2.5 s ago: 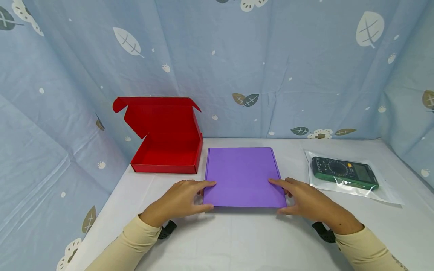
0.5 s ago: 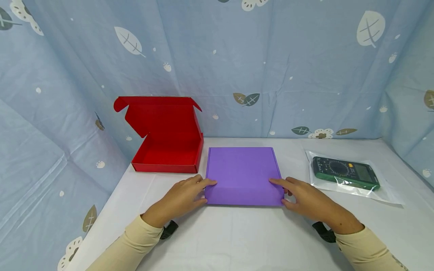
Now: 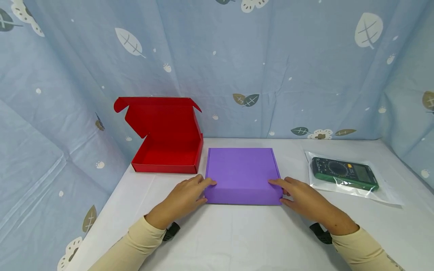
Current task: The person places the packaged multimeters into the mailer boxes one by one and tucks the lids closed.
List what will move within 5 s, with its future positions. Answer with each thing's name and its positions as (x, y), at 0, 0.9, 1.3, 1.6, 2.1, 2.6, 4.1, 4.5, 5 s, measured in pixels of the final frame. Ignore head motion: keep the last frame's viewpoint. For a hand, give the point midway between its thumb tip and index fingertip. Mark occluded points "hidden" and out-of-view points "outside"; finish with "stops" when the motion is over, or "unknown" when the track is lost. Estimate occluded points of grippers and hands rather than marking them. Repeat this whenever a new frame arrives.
purple mailer box: (243, 175) (243, 174) (243, 172) (243, 168) (243, 160) (243, 154) stops
left hand: (209, 195) (211, 190) (211, 186) (212, 181) (214, 170) (215, 165) stops
right hand: (275, 194) (275, 194) (275, 191) (274, 185) (273, 174) (272, 167) (294, 160) (320, 162) (334, 171)

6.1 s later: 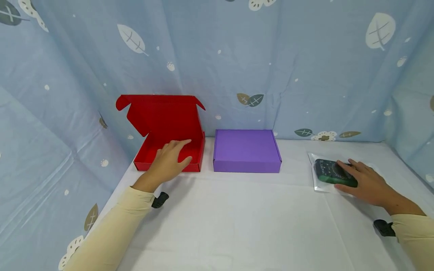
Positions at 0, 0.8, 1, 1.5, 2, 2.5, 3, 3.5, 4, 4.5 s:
red mailer box: (169, 138) (169, 138) (169, 138) (169, 142) (169, 148) (168, 155) (168, 163) (169, 169) (172, 175) (182, 177)
left hand: (188, 151) (150, 153) (149, 155) (149, 159) (148, 167) (146, 174) (145, 180) (145, 188) (147, 194) (154, 196)
right hand: (338, 174) (340, 175) (340, 175) (339, 176) (340, 176) (340, 176) (344, 176) (344, 179) (345, 182) (345, 183)

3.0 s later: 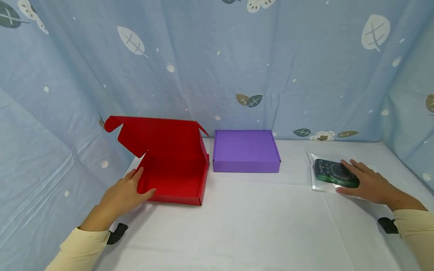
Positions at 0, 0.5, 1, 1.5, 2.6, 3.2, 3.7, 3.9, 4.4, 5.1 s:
red mailer box: (168, 163) (169, 170) (172, 176) (182, 178) (219, 176) (240, 176) (253, 176) stops
green multimeter in clear bag: (346, 176) (347, 177) (348, 179) (348, 179) (347, 180) (348, 180) (348, 180) (348, 180) (351, 182) (354, 191)
left hand: (145, 181) (145, 189) (147, 194) (154, 197) (182, 194) (200, 198) (211, 202) stops
right hand: (343, 175) (342, 179) (344, 181) (344, 182) (345, 182) (348, 185) (348, 186) (347, 186) (348, 185) (348, 192)

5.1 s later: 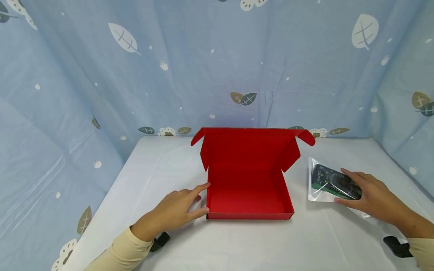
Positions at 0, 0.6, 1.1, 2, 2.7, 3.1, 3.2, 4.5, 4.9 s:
green multimeter in clear bag: (347, 187) (342, 195) (337, 202) (311, 202) (282, 197) (270, 199) (267, 199) (250, 194) (250, 188)
right hand: (340, 187) (331, 197) (326, 204) (302, 204) (274, 198) (263, 201) (260, 200) (242, 197) (242, 191)

